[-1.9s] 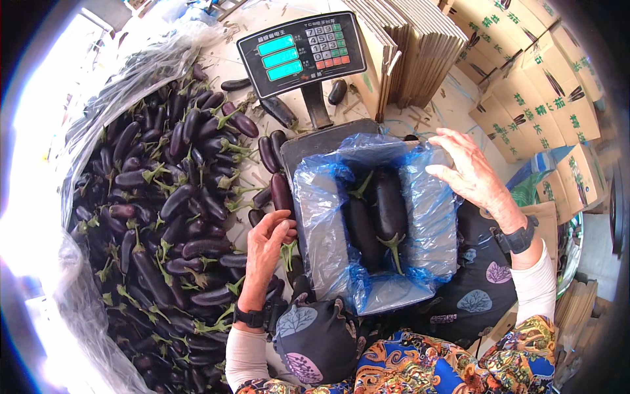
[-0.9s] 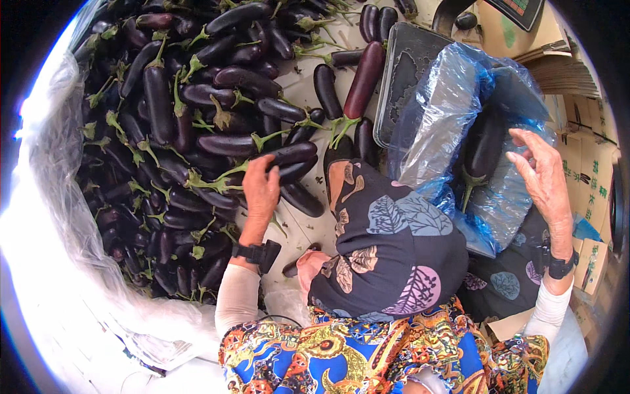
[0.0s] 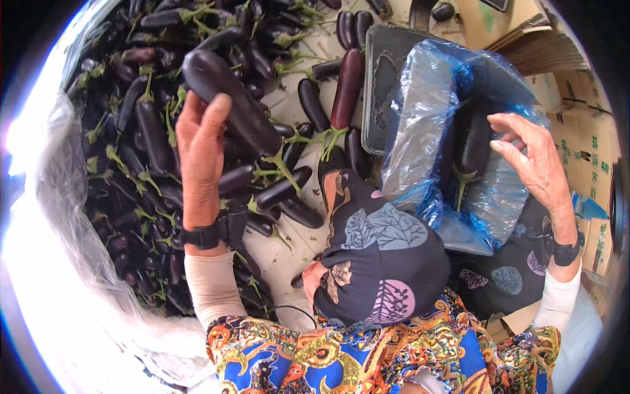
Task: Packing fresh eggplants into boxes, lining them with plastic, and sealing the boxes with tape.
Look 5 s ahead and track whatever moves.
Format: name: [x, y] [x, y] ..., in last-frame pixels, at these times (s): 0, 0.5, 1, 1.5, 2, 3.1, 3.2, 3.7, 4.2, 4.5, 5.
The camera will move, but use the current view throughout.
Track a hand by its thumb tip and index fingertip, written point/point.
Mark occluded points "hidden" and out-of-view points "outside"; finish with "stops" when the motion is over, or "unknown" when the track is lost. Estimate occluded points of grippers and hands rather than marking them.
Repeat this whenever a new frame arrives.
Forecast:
long purple eggplant: [232, 102] [528, 124] [448, 125] stops
dark plump eggplant: [313, 104] [313, 104] [313, 104] [313, 104] [313, 104] [313, 104] [313, 104] [313, 104] [312, 103] [296, 83] [561, 183]
left hand: [227, 94]/[228, 79] [529, 84]/[501, 71] [411, 100]/[402, 86] [414, 122]/[409, 92] [379, 86]/[376, 73] [348, 29]/[337, 18] [305, 40]/[301, 35] [315, 117]/[307, 108] [320, 106]/[300, 103] [301, 89]/[279, 83] [503, 147]/[539, 127]
right hand: [499, 142]/[497, 120] [531, 162]/[500, 133] [435, 136]/[439, 140] [409, 174]/[420, 184] [441, 153]/[449, 160] [529, 105]/[534, 90] [538, 112]/[540, 102] [470, 139]/[474, 123] [454, 117]/[460, 101] [455, 114]/[456, 103] [490, 113]/[484, 111]

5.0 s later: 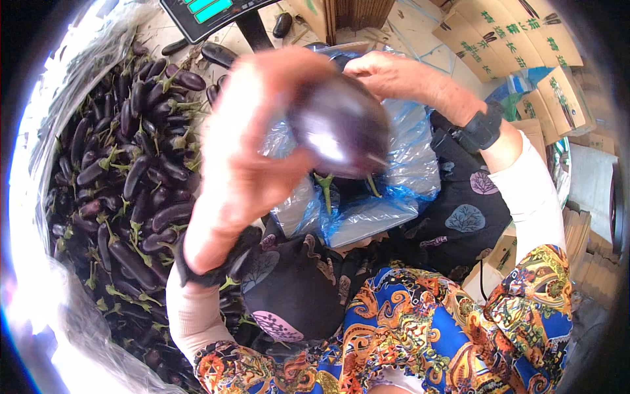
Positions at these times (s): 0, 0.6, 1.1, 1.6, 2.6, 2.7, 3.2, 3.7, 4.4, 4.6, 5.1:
long purple eggplant: [321, 169] [321, 169] [317, 145] [306, 121] [315, 135] [315, 135] [315, 135] [315, 135] hidden hidden hidden
dark plump eggplant: [340, 123] [349, 157] [349, 158] [351, 159] [349, 158] [349, 158] [349, 158] [349, 158] hidden hidden hidden
blue plastic liner: [364, 182] [364, 182] [364, 182] [364, 182] [339, 145] [336, 143] [349, 156] [340, 160] [346, 168] [342, 179] [352, 145]
left hand: [322, 127]/[333, 72] [323, 145]/[337, 121] [311, 136]/[326, 114] [337, 180]/[341, 149] [267, 74]/[262, 61] [255, 71]/[255, 64] [297, 140]/[302, 109] [247, 117]/[243, 112] [296, 219]/[292, 218] [299, 246]/[300, 249] [338, 131]/[329, 124]
right hand: [348, 85]/[351, 84] [333, 114]/[332, 102] [330, 108]/[338, 108] [323, 107]/[337, 109] [385, 68]/[389, 55] [383, 56]/[386, 52] [376, 141]/[367, 128] [384, 150]/[383, 144] [397, 170]/[388, 174] [395, 193]/[386, 194] [346, 174]/[337, 105]

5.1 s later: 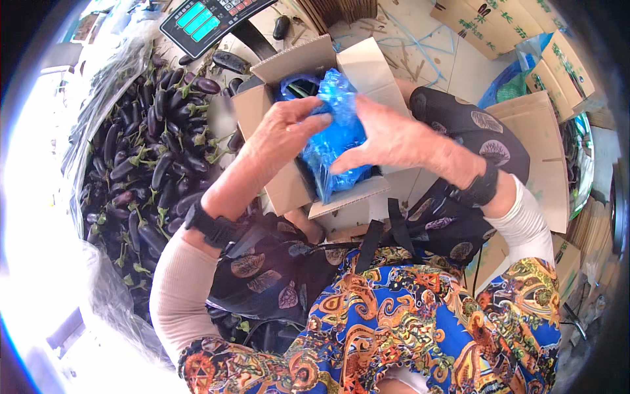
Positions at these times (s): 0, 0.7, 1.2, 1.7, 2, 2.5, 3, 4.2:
left hand: [327, 122]/[323, 116] [307, 109]/[304, 97] [311, 111]/[290, 94] [313, 129]/[315, 125] [351, 152]/[353, 124] [281, 67]/[272, 32] [314, 114]/[314, 97] unknown
right hand: [337, 163]/[329, 97] [342, 87]/[340, 82] [338, 83]/[344, 50] [329, 92]/[330, 92] [319, 106]/[311, 101] [328, 150]/[312, 143] [344, 153]/[324, 136] [356, 131]/[347, 118]

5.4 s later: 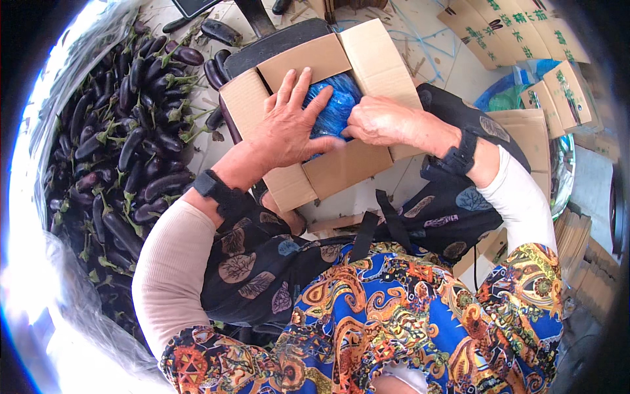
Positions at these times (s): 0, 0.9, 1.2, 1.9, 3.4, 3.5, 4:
cardboard box: [323, 116] [305, 120] [321, 113] [316, 119] [273, 116] [288, 115] [309, 108]
yellow tape dispenser: hidden hidden hidden hidden [417, 131] [427, 130] [400, 51]
left hand: [334, 142]/[331, 86] [245, 91]/[213, 73] [291, 82]/[272, 66] [295, 69]/[264, 37] [246, 57]/[240, 52] [256, 56]/[251, 51] [296, 51]/[285, 42]
right hand: [353, 133]/[363, 134] [324, 131]/[333, 84] [326, 119]/[337, 73] [295, 40]/[293, 31] [419, 153]/[432, 137] [430, 146]/[440, 134] [408, 93]/[416, 51]

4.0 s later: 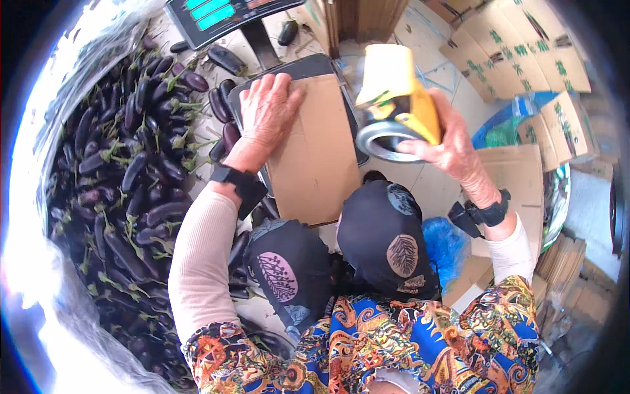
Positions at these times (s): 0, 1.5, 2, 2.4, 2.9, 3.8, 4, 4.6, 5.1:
cardboard box: [310, 148] [273, 161] [273, 161] [273, 161] [273, 161] [273, 161] [273, 161] [273, 161] [309, 146]
yellow tape dispenser: [396, 103] [344, 123] [338, 127] [345, 124] [354, 127] [318, 131] [303, 137] [341, 140] [343, 143]
thin cardboard scrap: hidden [301, 151] [283, 146] [220, 156] [208, 189] stops
left hand: [300, 92]/[290, 82] [234, 152]/[240, 147] [272, 154]/[276, 152] [203, 170]/[205, 159] [269, 149]/[280, 130] [278, 128]/[284, 135] [258, 131]/[268, 140] [243, 149]/[249, 157] [283, 146]/[280, 142]
right hand: [400, 144]/[411, 102] [360, 156]/[348, 102] [357, 158]/[341, 103] [366, 157]/[348, 101] [369, 158]/[353, 101] [341, 159]/[329, 105] [331, 164]/[317, 112] [369, 160]/[357, 114] [368, 158]/[355, 113]

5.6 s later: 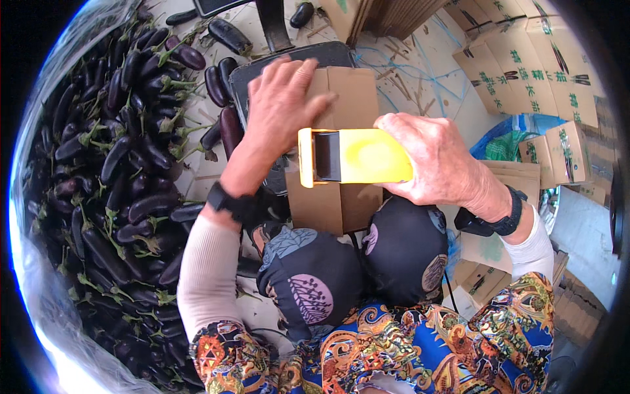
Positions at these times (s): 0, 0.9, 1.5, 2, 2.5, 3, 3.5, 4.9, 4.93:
cardboard box: [332, 148] [349, 171] [338, 160] [343, 151] [351, 143] [335, 140] [341, 135] [335, 129] [336, 128]
yellow tape dispenser: [354, 157] [345, 155] [360, 156] [407, 151] [422, 146] [321, 122] [409, 143] [312, 116] [314, 114]
left hand: [318, 85]/[302, 57] [322, 103]/[324, 86] [315, 95]/[321, 74] [301, 89]/[301, 62] [287, 103]/[309, 106] [289, 93]/[284, 84] [284, 97]/[273, 85] [276, 103]/[270, 82] [277, 102]/[271, 82]
right hand: [384, 169]/[386, 128] [377, 175]/[366, 115] [390, 164]/[387, 127] [419, 162]/[420, 132] [428, 163]/[435, 132] [348, 140]/[354, 97] [428, 160]/[437, 131] [351, 131]/[355, 100] [351, 129]/[356, 98]

